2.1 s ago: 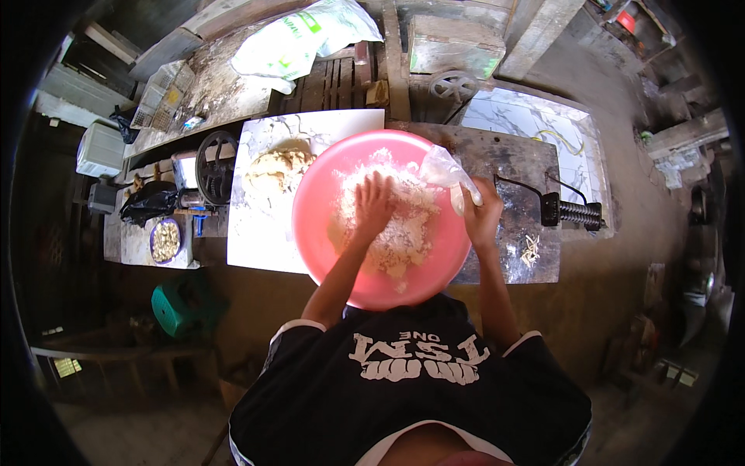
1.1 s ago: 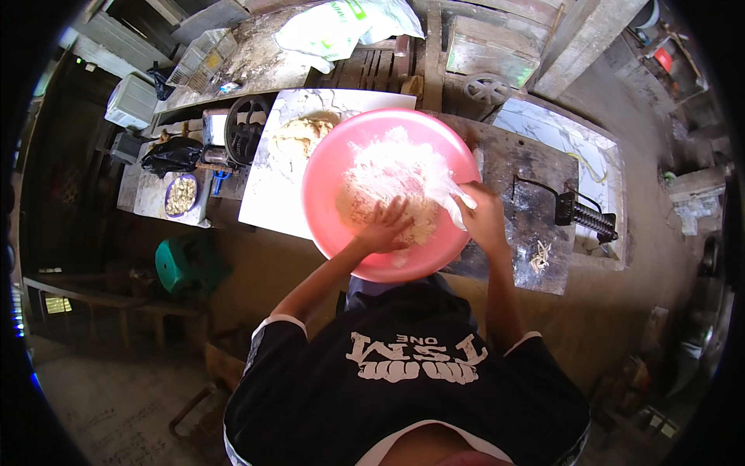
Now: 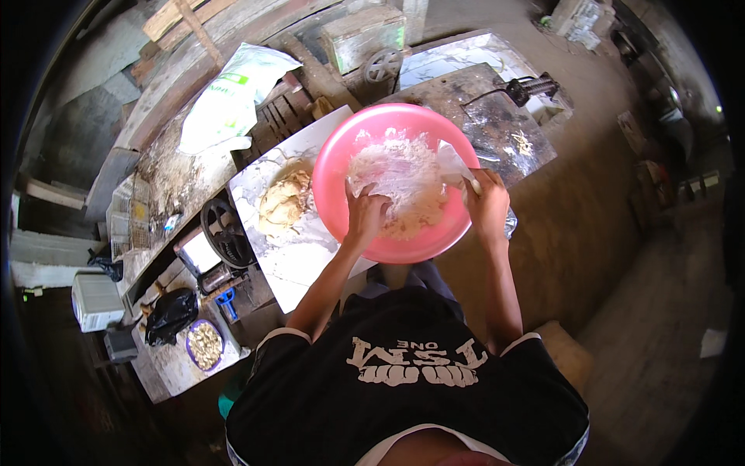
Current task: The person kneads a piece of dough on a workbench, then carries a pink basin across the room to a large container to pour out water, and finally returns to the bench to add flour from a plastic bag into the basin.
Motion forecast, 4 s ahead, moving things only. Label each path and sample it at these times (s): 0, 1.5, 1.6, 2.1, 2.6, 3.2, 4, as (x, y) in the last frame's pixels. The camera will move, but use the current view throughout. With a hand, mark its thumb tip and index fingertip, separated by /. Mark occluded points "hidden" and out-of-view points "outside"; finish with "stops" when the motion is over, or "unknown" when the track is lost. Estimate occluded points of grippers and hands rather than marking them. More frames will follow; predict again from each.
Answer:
clear plastic flour bag: (453, 167) (347, 173) (339, 179) (356, 199) (359, 181) (380, 165) (388, 155)
left hand: (390, 205)/(388, 203) (358, 233)/(333, 225) (351, 233)/(321, 227) (356, 216)/(354, 211) (354, 203)/(347, 191) (376, 185)/(368, 172) (375, 163)/(365, 154)
right hand: (469, 187)/(470, 172) (368, 166)/(359, 159) (367, 171)/(357, 163) (378, 191)/(360, 184) (383, 164)/(364, 162) (397, 161)/(381, 150) (392, 166)/(386, 149)

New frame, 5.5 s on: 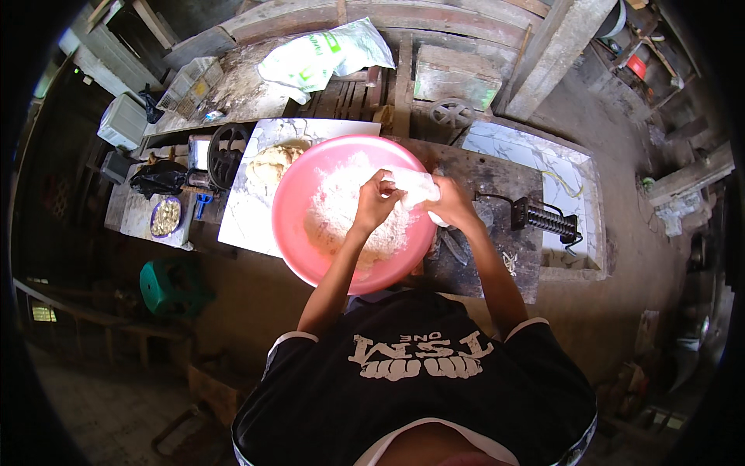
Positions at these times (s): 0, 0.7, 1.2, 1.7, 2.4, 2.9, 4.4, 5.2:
clear plastic flour bag: (417, 188) (416, 188) (417, 193) (411, 182) (390, 176) (394, 186) (408, 192) (410, 184)
left hand: (400, 197)/(397, 183) (404, 204)/(405, 197) (407, 209)/(406, 198) (399, 191)/(397, 181) (385, 189)/(390, 180) (386, 194)/(391, 185) (398, 201)/(402, 192) (393, 198)/(395, 189)
right hand: (419, 207)/(421, 188) (422, 201)/(427, 195) (426, 206)/(422, 194) (420, 191)/(421, 182) (402, 183)/(405, 170) (402, 190)/(409, 177) (416, 200)/(421, 187) (406, 196)/(410, 188)

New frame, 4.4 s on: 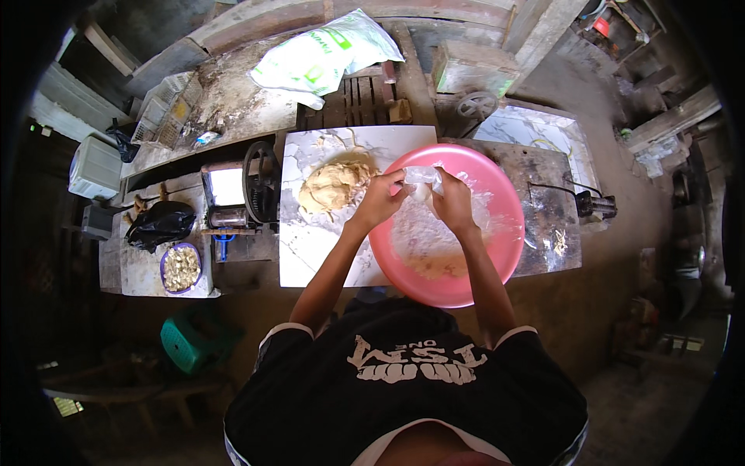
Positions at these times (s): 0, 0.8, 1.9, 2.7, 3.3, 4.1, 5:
clear plastic flour bag: (421, 182) (419, 173) (427, 172) (373, 182) (381, 213) (423, 196) (418, 169)
left hand: (413, 192)/(415, 182) (406, 190)/(405, 180) (413, 191)/(409, 184) (366, 201)/(357, 195) (370, 231)/(363, 227) (414, 208)/(403, 200) (406, 182)/(398, 176)
right hand: (430, 188)/(433, 175) (416, 185)/(418, 176) (421, 187)/(426, 177) (377, 191)/(381, 178) (389, 216)/(383, 205) (438, 198)/(430, 187) (431, 175)/(425, 167)

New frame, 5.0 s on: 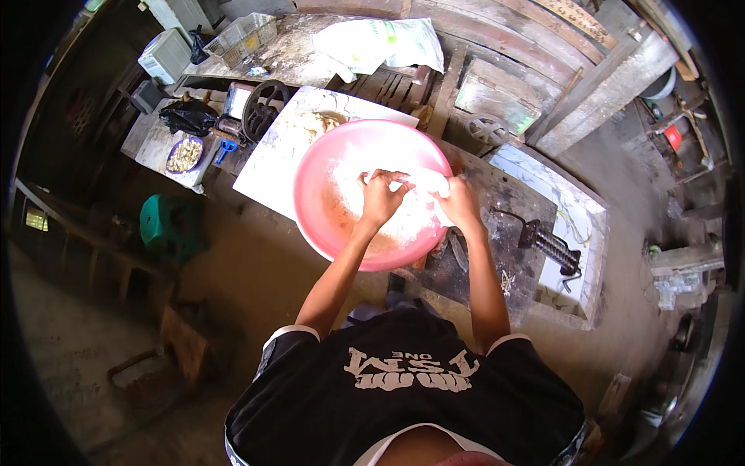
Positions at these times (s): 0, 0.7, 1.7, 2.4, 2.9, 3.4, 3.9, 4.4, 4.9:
clear plastic flour bag: (430, 185) (404, 158) (414, 183) (388, 177) (401, 186) (436, 187) (489, 204) (475, 215) (503, 201)
left hand: (413, 191)/(409, 183) (389, 174)/(393, 165) (416, 173)/(421, 171) (399, 186)/(408, 169) (414, 190)/(416, 183) (427, 202)/(428, 198) (448, 216)/(450, 213) (431, 235)/(434, 227) (373, 222)/(373, 219)
right hand: (439, 196)/(438, 187) (407, 190)/(416, 180) (440, 208)/(444, 195) (423, 185)/(426, 181) (432, 197)/(436, 191) (453, 201)/(456, 197) (487, 225)/(487, 225) (467, 242)/(471, 239) (410, 219)/(415, 216)

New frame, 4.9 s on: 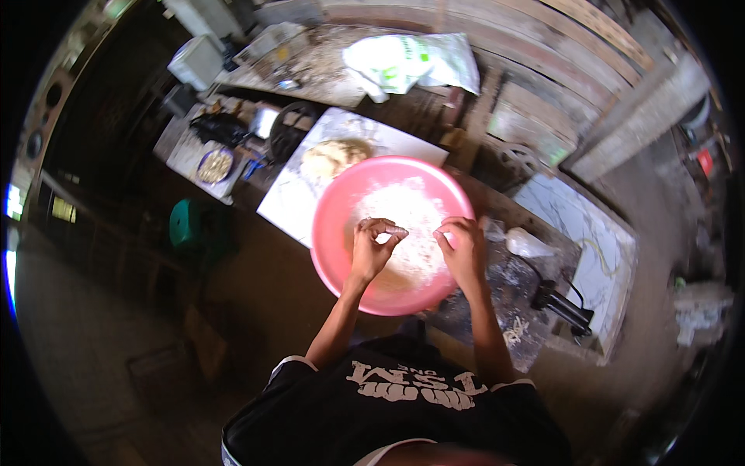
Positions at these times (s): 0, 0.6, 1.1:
left hand: (402, 239)/(402, 236) (345, 228)/(348, 240) (314, 223)/(312, 219)
right hand: (439, 239)/(444, 237) (383, 215)/(388, 212) (361, 210)/(364, 204)

